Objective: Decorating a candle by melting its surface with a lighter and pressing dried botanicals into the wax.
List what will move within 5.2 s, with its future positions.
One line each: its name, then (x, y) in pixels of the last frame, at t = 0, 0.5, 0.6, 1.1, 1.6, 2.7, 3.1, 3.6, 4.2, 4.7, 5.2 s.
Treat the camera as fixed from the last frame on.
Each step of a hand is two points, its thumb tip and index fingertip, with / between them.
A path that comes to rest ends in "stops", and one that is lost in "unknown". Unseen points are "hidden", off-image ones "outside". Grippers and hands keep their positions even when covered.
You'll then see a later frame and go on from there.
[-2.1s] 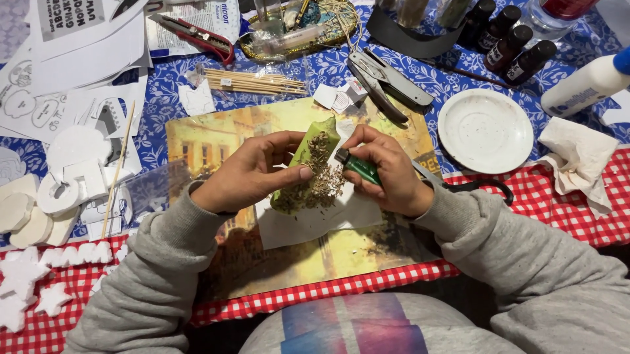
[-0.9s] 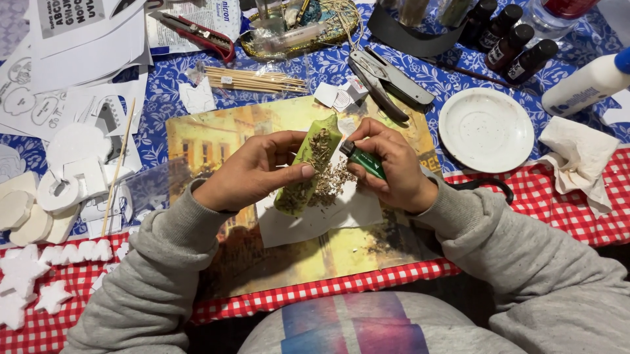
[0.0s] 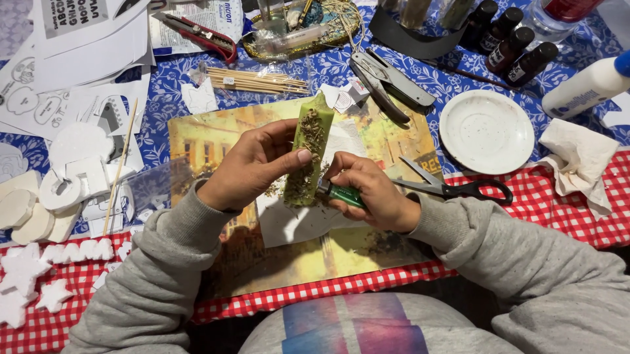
green candle with dried botanicals: (308, 152) (308, 153) (308, 153) (313, 162) (311, 157) (315, 163) (315, 164) (313, 158) (315, 161) (315, 162) (312, 157)
green lighter: (344, 194) (347, 189) (351, 182) (368, 156) (351, 182) (365, 161) (362, 167) (345, 195) (363, 166) (362, 167) (346, 194)
left hand: (307, 157)/(318, 129) (305, 156)/(317, 128) (305, 157)/(317, 129) (313, 166)/(327, 139) (309, 163)/(322, 135) (314, 166)/(328, 139) (316, 168)/(329, 140) (311, 163)/(325, 135) (314, 164)/(327, 137) (315, 166)/(328, 138) (311, 162)/(325, 136)
right hand: (339, 177)/(330, 179) (344, 173)/(341, 175) (348, 166)/(343, 169) (368, 138)/(359, 136) (348, 165)/(346, 167) (364, 144)/(355, 144) (360, 151)/(352, 151) (340, 181)/(321, 177) (360, 149)/(352, 148) (358, 151)/(353, 153) (340, 180)/(321, 175)

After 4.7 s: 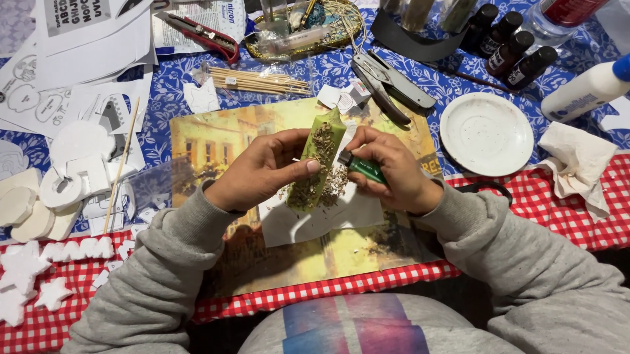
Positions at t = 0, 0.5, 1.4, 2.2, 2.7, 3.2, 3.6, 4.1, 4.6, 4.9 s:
green lighter: (363, 167) (347, 194) (368, 161) (367, 163) (366, 164) (368, 160) (356, 179) (346, 193) (345, 195) (349, 189)
right hand: (360, 151)/(354, 153) (342, 180)/(322, 175) (366, 144)/(357, 145) (365, 145)/(358, 147) (365, 146)/(358, 149) (365, 146)/(357, 146) (352, 163)/(347, 164) (342, 178)/(327, 177) (339, 181)/(324, 179) (345, 175)/(341, 177)

